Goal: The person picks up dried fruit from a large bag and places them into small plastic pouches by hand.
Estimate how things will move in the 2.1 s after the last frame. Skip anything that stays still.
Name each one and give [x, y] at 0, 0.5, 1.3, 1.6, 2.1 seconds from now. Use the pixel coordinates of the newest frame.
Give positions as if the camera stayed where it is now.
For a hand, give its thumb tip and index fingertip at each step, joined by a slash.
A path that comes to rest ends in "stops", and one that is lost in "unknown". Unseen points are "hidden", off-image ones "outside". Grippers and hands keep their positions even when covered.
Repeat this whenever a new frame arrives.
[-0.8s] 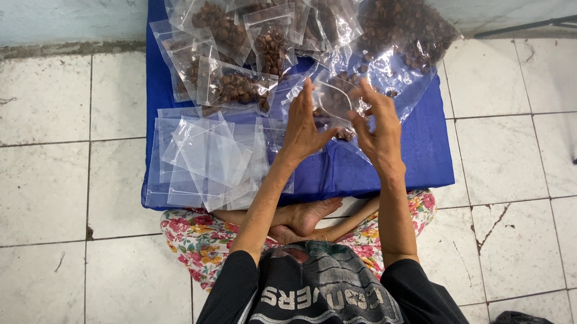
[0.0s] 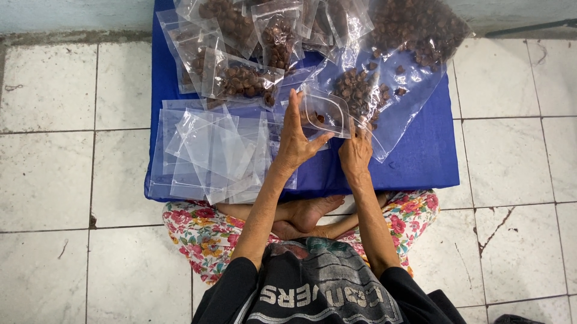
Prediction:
small clear zip pouch: [323, 112] [321, 112] [321, 110] [316, 108] [294, 102]
handful of brown dried fruit: [360, 117] [357, 120] [342, 100] hidden hidden
left hand: [333, 133]/[293, 91] [332, 134]/[290, 91] [336, 134]/[292, 86] [336, 134]/[289, 86] [313, 122]/[254, 80]
right hand: [351, 142]/[351, 118] [350, 135]/[347, 121] [337, 99]/[335, 87] [325, 95]/[316, 88] [332, 133]/[325, 127]

